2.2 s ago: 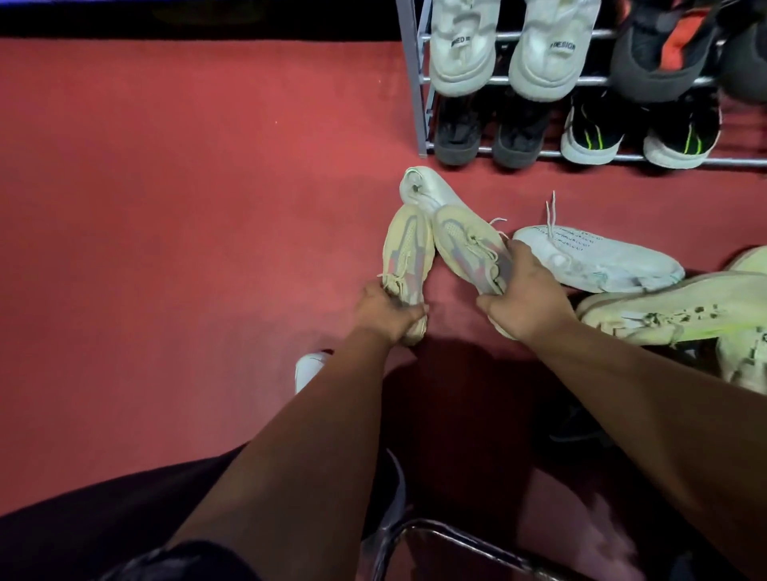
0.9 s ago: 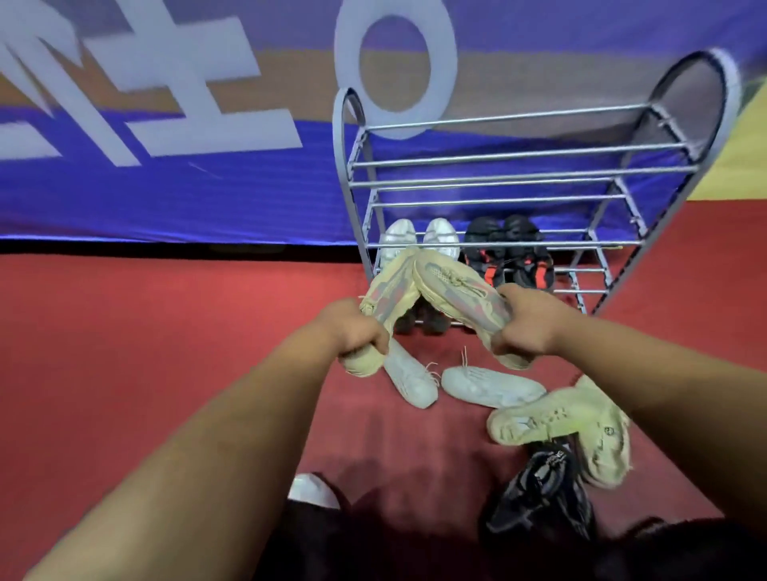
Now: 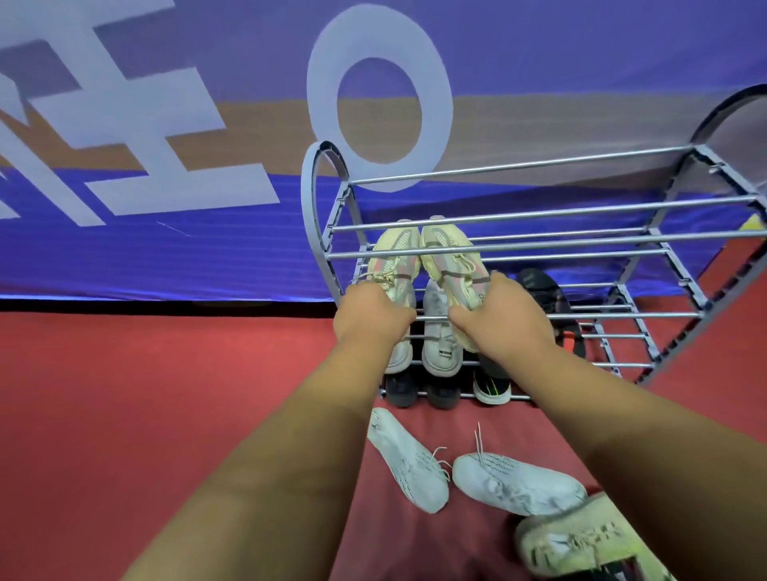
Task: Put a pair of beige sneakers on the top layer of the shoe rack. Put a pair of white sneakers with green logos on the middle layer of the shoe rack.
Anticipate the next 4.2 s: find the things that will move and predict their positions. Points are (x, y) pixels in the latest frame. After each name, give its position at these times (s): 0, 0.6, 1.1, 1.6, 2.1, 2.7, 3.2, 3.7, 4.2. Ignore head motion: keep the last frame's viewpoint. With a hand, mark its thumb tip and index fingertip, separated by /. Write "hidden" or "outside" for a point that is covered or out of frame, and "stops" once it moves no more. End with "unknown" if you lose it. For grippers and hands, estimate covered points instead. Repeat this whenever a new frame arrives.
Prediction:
beige sneaker with pink and grey accents: (457, 273) (452, 273) (440, 271) stops
white sneaker with green logo: (409, 461) (409, 461) (409, 461) (409, 461) (409, 461) (409, 461) (407, 458) (396, 478) (404, 492)
white sneaker with green logo: (519, 486) (519, 486) (519, 486) (519, 486) (519, 486) (519, 486) (512, 484) (517, 485) (485, 474)
left hand: (407, 312)/(383, 311) (405, 293)/(375, 293) (405, 319)/(369, 277) (402, 323)/(374, 289) (411, 395)/(396, 398) (425, 512)/(421, 492) (396, 474)/(417, 432) (405, 497)/(395, 450) (429, 564)/(373, 508)
right hand: (453, 308)/(481, 296) (431, 316)/(463, 292) (424, 316)/(455, 275) (420, 322)/(451, 287) (494, 356)/(501, 373) (534, 526)/(534, 516) (514, 514)/(534, 461) (517, 511)/(526, 455) (486, 508)/(506, 464)

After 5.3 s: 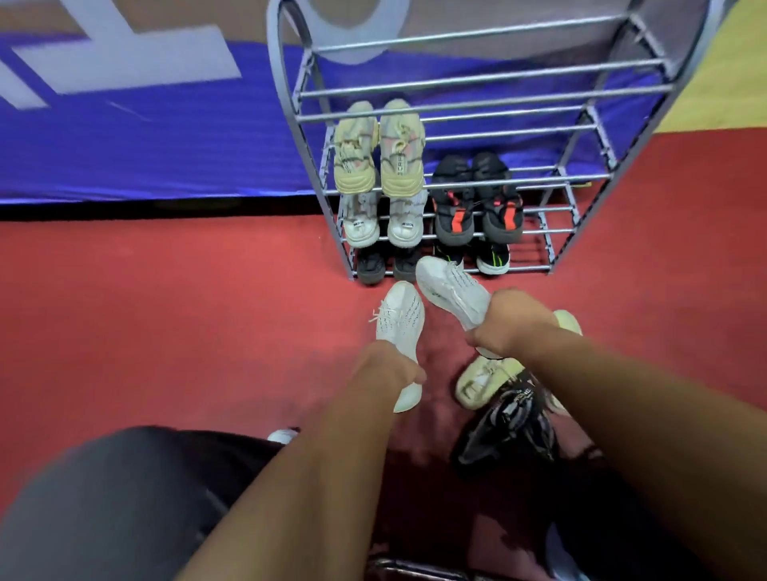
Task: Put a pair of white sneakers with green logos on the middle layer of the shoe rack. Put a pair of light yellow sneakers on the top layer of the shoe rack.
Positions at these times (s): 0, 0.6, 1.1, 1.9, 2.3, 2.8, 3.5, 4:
white sneaker with green logo: (400, 341) (459, 176) (461, 196) (451, 132) (453, 144) (453, 146) stops
white sneaker with green logo: (463, 302) (534, 156) (517, 203) (509, 145) (500, 152) (498, 152) stops
light yellow sneaker: (497, 373) (497, 373) (497, 373) (497, 373) (497, 373) (497, 373) (497, 373) (501, 356)
left hand: (426, 375)/(395, 362) (485, 225)/(445, 215) (468, 230)/(450, 225) (471, 162)/(445, 164) (470, 184)/(445, 168) (455, 193)/(439, 160) (487, 372)/(482, 355) (483, 399)/(466, 373)
right hand: (467, 337)/(494, 327) (545, 209)/(576, 193) (538, 245)/(557, 223) (508, 153)/(535, 158) (497, 177)/(526, 157) (505, 190)/(529, 163) (538, 339)/(550, 340) (546, 386)/(586, 369)

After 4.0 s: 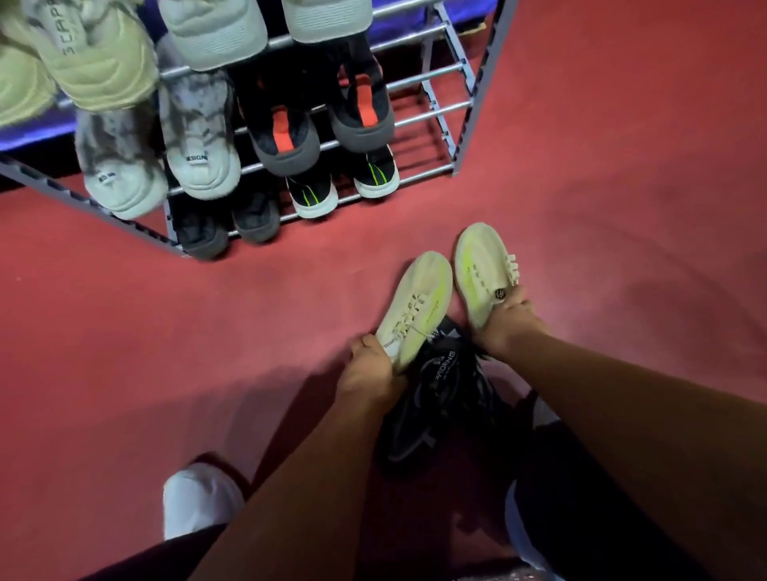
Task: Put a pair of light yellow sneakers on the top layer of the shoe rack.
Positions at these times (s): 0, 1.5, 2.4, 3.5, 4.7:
light yellow sneaker: (411, 316) (350, 291) (356, 282) outside outside
light yellow sneaker with round logo: (488, 281) (295, 308) (288, 307) outside outside
left hand: (402, 378)/(374, 347) (314, 366)/(270, 343) (294, 354)/(260, 344) unknown
right hand: (476, 334)/(520, 296) (322, 351)/(367, 302) (351, 324)/(387, 280) unknown

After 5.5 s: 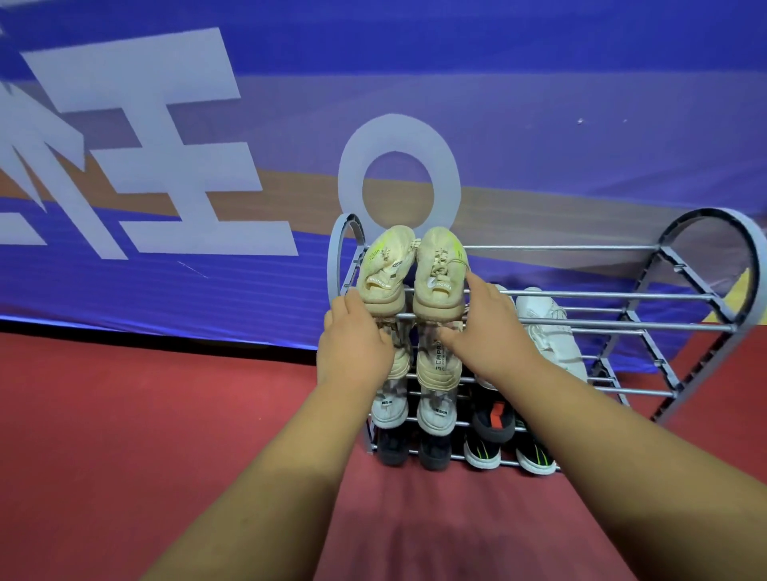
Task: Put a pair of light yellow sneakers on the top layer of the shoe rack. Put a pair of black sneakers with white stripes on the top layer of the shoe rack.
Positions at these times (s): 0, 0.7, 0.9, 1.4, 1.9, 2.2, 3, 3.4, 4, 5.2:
black sneaker with white stripes: outside outside outside outside outside outside outside (457, 580) outside (563, 241)
black sneaker with white stripes: outside outside outside outside outside outside outside outside outside (673, 253)
left hand: (379, 330)/(360, 301) (490, 540)/(472, 539) outside outside (437, 552)/(421, 546) outside outside outside outside (577, 291)/(530, 293)
right hand: (439, 330)/(456, 285) (572, 538)/(575, 531) outside outside outside outside outside outside outside (658, 301)/(703, 323)

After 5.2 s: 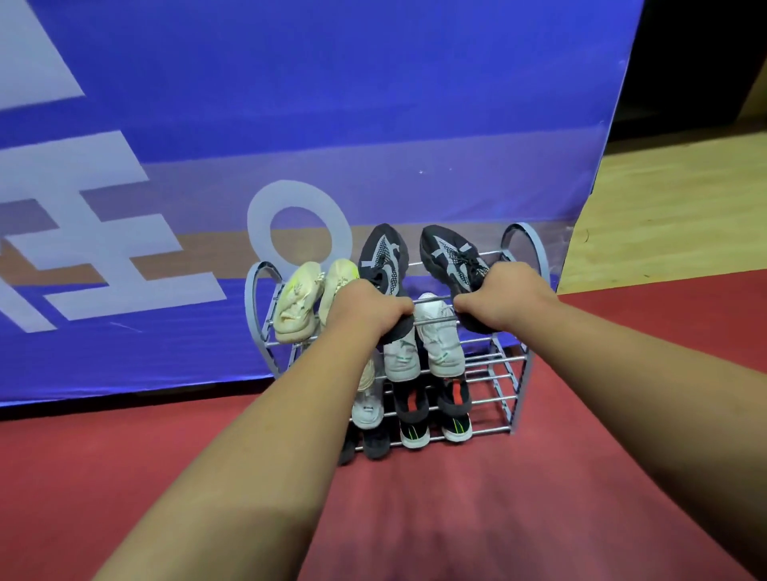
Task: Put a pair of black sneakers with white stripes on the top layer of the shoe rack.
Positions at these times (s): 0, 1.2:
black sneaker with white stripes: (459, 273) (442, 282)
right hand: (462, 304)/(489, 313) (429, 302)/(461, 302)

